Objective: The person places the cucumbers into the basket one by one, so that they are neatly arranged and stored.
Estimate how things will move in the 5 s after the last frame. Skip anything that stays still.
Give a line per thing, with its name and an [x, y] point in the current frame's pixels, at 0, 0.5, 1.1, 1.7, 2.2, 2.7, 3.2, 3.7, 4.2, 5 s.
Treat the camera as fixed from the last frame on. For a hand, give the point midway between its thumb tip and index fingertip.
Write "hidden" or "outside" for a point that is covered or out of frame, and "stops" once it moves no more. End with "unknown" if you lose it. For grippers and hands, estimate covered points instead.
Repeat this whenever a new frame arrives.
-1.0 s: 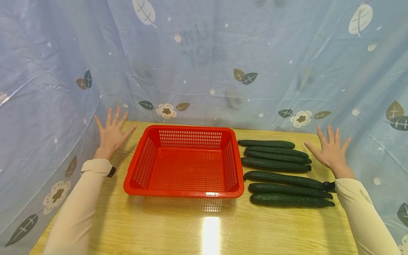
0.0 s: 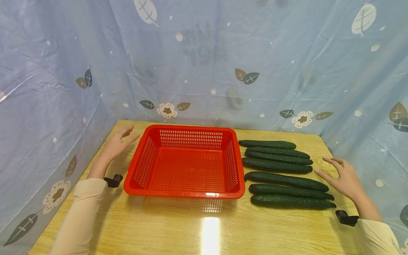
left hand: [135, 130] [141, 140] [143, 141] [142, 143] [142, 144] [142, 146] stops
right hand: [324, 165] [316, 180] [310, 192] [308, 200] [307, 204] [304, 207] [305, 206] [305, 206] [306, 203] [305, 206]

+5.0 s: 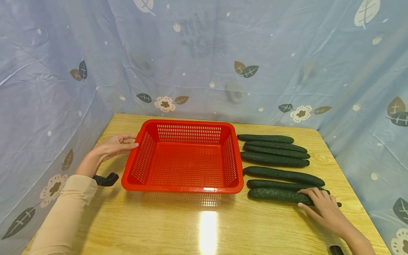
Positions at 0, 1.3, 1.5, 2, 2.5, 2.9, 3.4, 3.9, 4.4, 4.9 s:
bumpy dark green cucumber: [293, 197] [292, 173] [297, 164] [282, 150] [256, 135] [234, 127] [215, 125] [199, 127] [192, 132] [191, 139]
right hand: [301, 199] [300, 175] [303, 168] [287, 153] [260, 136] [239, 129] [219, 126] [201, 127] [194, 132] [193, 138]

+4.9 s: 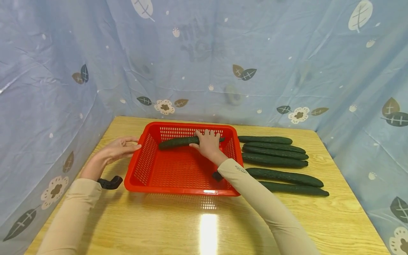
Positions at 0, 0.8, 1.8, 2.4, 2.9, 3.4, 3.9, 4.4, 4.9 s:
right hand: [193, 139] [194, 143] [194, 145] [192, 141] [202, 137] [218, 130] [233, 133] [247, 144] [259, 154]

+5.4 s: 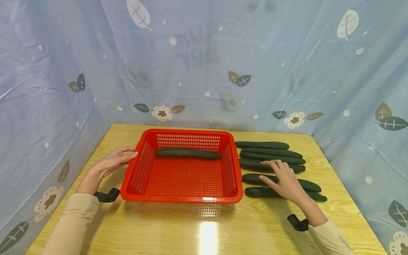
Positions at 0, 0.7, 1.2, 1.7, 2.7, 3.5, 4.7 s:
slender dark green cucumber: [283, 193] [283, 193] [283, 193] [283, 193] [289, 195] [292, 185] [287, 157]
right hand: [263, 172] [277, 188] [284, 196] [286, 198] [286, 196] [291, 187] [283, 157]

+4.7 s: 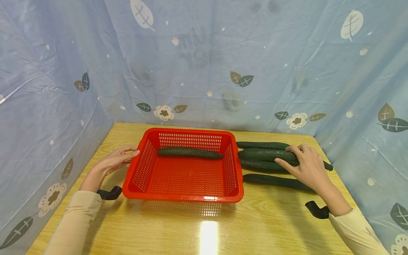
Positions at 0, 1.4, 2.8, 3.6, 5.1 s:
slender dark green cucumber: [286, 157] [244, 143] [195, 142] [191, 150] [190, 159]
right hand: [284, 157] [239, 144] [190, 140] [186, 146] [190, 160]

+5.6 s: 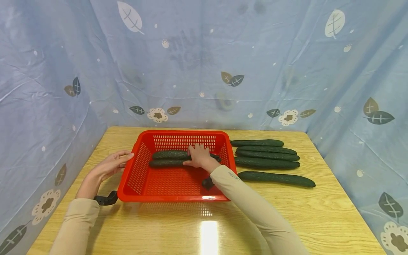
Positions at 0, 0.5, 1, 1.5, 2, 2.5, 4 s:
right hand: [187, 161] [187, 156] [191, 147] [198, 144] [211, 143] [228, 144] [269, 172]

